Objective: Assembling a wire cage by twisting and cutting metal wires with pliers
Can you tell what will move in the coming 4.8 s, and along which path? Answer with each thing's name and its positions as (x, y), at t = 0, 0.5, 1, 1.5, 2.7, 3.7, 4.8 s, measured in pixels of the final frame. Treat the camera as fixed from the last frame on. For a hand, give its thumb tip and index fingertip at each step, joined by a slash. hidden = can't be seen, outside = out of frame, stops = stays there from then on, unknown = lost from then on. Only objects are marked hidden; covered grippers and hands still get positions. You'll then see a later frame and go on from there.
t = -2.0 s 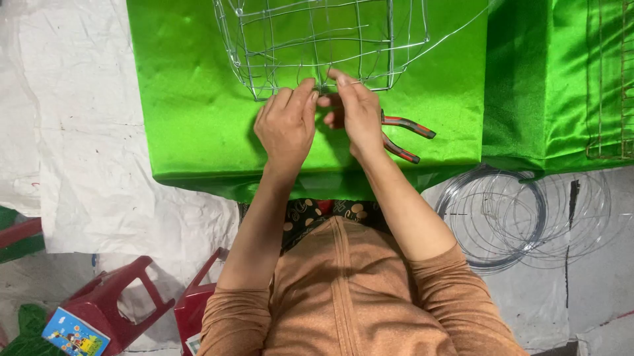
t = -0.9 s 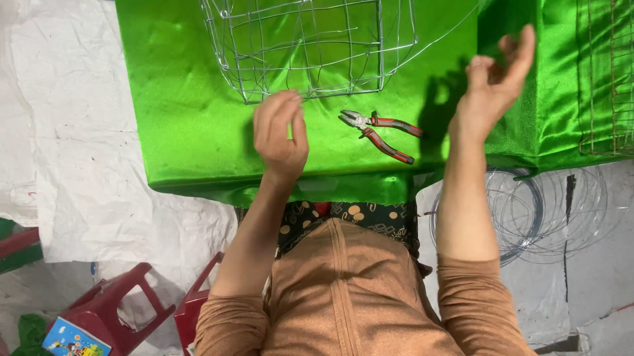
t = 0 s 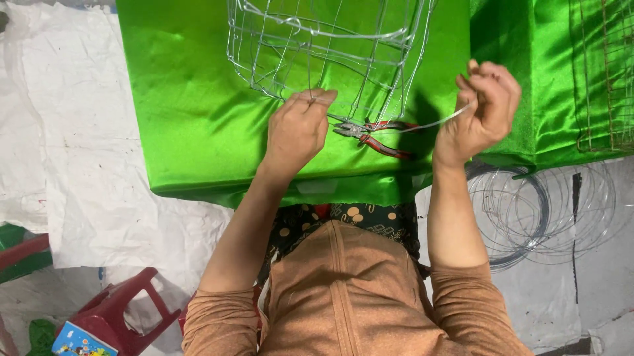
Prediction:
silver wire cage: (327, 51) (262, 48) (271, 47) (266, 44) (263, 34) (268, 34) (278, 32)
long silver wire strand: (428, 125) (415, 68) (396, 93) (367, 72) (340, 78) (336, 84) (294, 181)
left hand: (322, 109)/(334, 92) (324, 100)/(310, 98) (328, 90)/(326, 90) (327, 80)/(325, 80) (326, 82)/(326, 84) (333, 80)/(338, 76) (337, 86)/(338, 71)
right hand: (472, 88)/(470, 76) (464, 12)/(453, 6) (402, 63)/(398, 57) (378, 66)/(369, 68) (335, 70)/(328, 74) (330, 90)/(325, 108) (292, 198)/(293, 209)

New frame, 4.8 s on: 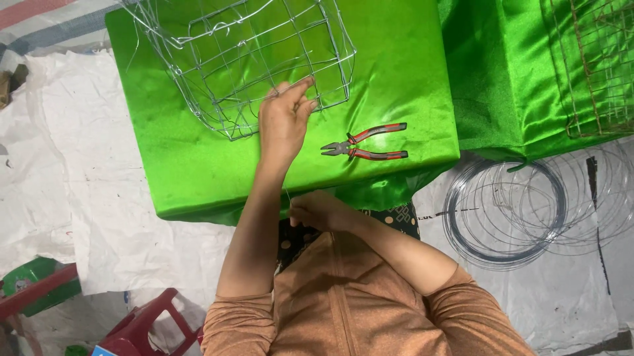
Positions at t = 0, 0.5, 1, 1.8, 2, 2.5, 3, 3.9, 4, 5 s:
silver wire cage: (250, 59) (244, 59) (247, 64) (224, 67) (222, 65) (229, 59) (228, 56) (222, 56) (222, 53) (229, 58)
long silver wire strand: (289, 194) (315, 117) (352, 186) (358, 183) (357, 179) (361, 187) (364, 187) (374, 151) (370, 154) (368, 48)
left hand: (313, 102)/(312, 87) (312, 102)/(313, 86) (310, 115)/(324, 103) (296, 110)/(299, 96) (305, 107)/(310, 108) (313, 103)/(309, 85) (314, 103)/(317, 99) (314, 85)/(316, 84) (316, 85)/(317, 85) (318, 91)/(321, 92)
right hand: (285, 212)/(289, 222) (309, 116)/(307, 106) (311, 112)/(303, 108) (304, 125)/(297, 133) (298, 129)/(297, 137) (296, 141)/(289, 137) (300, 150)/(291, 154) (329, 150)/(324, 135) (324, 156)/(320, 141) (391, 3)/(399, 21)

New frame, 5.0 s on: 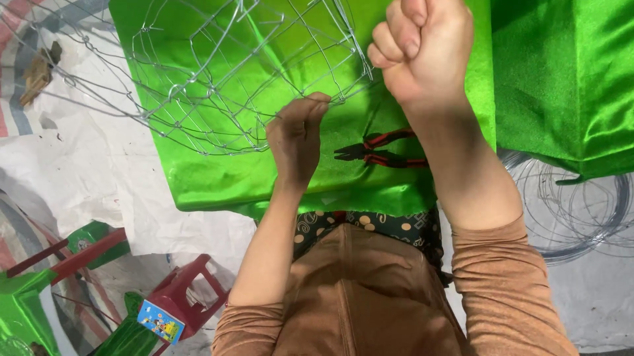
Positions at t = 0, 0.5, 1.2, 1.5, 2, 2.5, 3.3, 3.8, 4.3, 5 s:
silver wire cage: (220, 71) (221, 66) (215, 59) (235, 65) (237, 52) (238, 50) (248, 50) (250, 51) (247, 50) (192, 50)
red and black pliers: (378, 151) (378, 151) (378, 151) (379, 153) (374, 151) (368, 168) (352, 145) (349, 149) (354, 150) (321, 122)
long silver wire strand: (371, 77) (395, 71) (427, 71) (420, 70) stops
left hand: (323, 103)/(327, 103) (335, 98)/(328, 101) (314, 105)/(320, 99) (309, 114)/(315, 104) (304, 114)/(315, 99) (301, 120)/(312, 103) (304, 113)/(317, 103) (307, 116)/(317, 106) (304, 112)/(317, 102) (254, 97)/(253, 71)
right hand: (412, 1)/(422, 24) (344, 110)/(352, 95) (352, 111)/(361, 88) (399, 159)/(399, 138) (380, 166)/(395, 159) (369, 212)/(378, 199) (351, 194)/(344, 156) (348, 191)/(344, 169) (362, 190)/(356, 165) (352, 136)/(333, 125)

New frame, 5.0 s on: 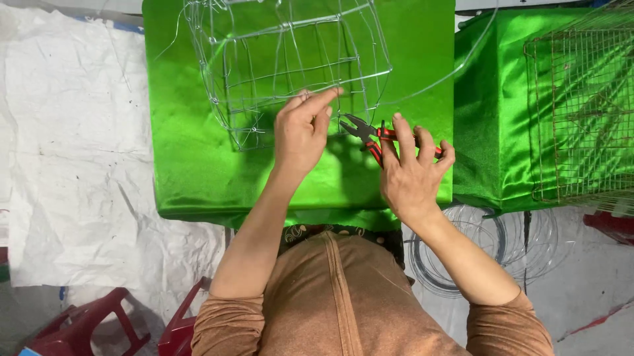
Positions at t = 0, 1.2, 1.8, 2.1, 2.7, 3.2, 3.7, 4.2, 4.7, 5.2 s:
silver wire cage: (292, 64) (290, 57) (295, 70) (295, 80) (296, 88) (298, 94) (298, 96) (302, 101) stops
red and black pliers: (378, 138) (377, 121) (378, 159) (358, 177) (362, 164) (362, 167) (361, 167) (384, 148) (370, 143) (370, 142)
left hand: (326, 111)/(339, 91) (340, 87)/(345, 86) (343, 119)/(347, 118) (339, 132)/(349, 123) (334, 140)/(345, 116) (338, 134)/(346, 112) (337, 134)/(346, 112) (338, 133)/(338, 110) (346, 137)/(340, 109) (347, 135)/(340, 109)
right hand: (401, 151)/(384, 142) (390, 131)/(385, 133) (384, 179)/(382, 167) (354, 210)/(343, 183) (353, 197)/(353, 173) (356, 197)/(354, 179) (358, 195)/(356, 182) (399, 161)/(399, 146) (391, 145)/(387, 136) (389, 144)/(390, 146)

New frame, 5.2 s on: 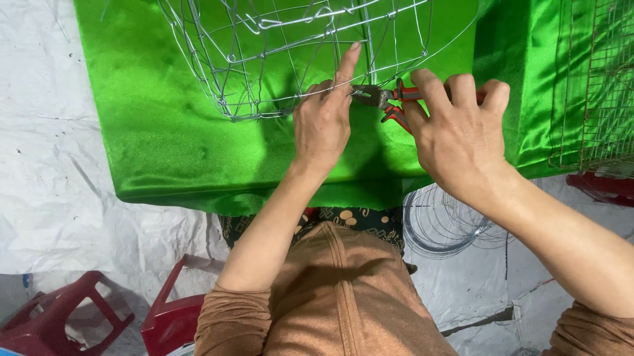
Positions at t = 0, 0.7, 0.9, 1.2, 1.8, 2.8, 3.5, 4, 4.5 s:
silver wire cage: (297, 49) (298, 49) (310, 48) (289, 42) (295, 33) (291, 33) (279, 31) (290, 38) (299, 39)
red and black pliers: (392, 103) (398, 107) (401, 119) (391, 124) (374, 120) (351, 122) (413, 109) (432, 125) (432, 125)
long silver wire strand: (446, 45) (446, 45) (446, 45) (446, 45) (446, 45) (446, 45) (446, 45) (434, 83) (431, 98)
left hand: (352, 94)/(349, 57) (348, 98)/(349, 59) (349, 103)/(349, 94) (348, 83)/(350, 94) (343, 93)/(350, 96) (339, 99)/(348, 105) (348, 104)/(345, 96) (361, 106)/(348, 97) (364, 107)/(350, 112)
right hand: (413, 105)/(414, 108) (416, 114)/(416, 111) (420, 136)/(413, 122) (400, 157)/(395, 131) (381, 144)/(378, 123) (363, 152)/(360, 139) (413, 138)/(424, 128) (377, 115)/(396, 94) (374, 106)/(395, 110)

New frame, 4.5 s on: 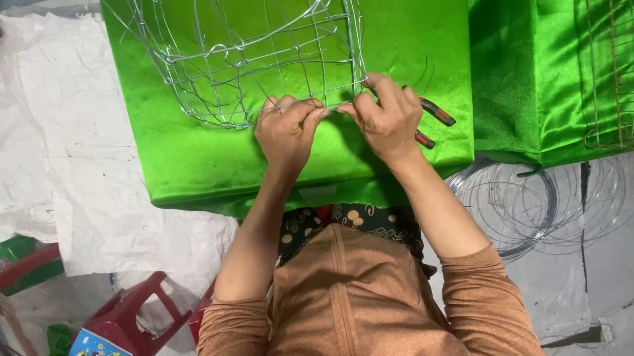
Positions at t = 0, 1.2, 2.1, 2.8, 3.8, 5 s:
silver wire cage: (256, 57) (252, 44) (251, 44) (240, 69) (257, 68) (243, 63)
long silver wire strand: (396, 91) (390, 78) (381, 73) (390, 57) (383, 91) (386, 101)
left hand: (327, 108)/(317, 115) (324, 104)/(321, 107) (284, 140)/(288, 109) (247, 126)/(229, 109) (266, 124)/(278, 120) (354, 114)/(351, 124)
right hand: (337, 106)/(364, 107) (369, 97)/(364, 92) (354, 74)/(343, 83) (344, 66)/(343, 71) (359, 97)/(343, 99) (344, 115)/(331, 116)

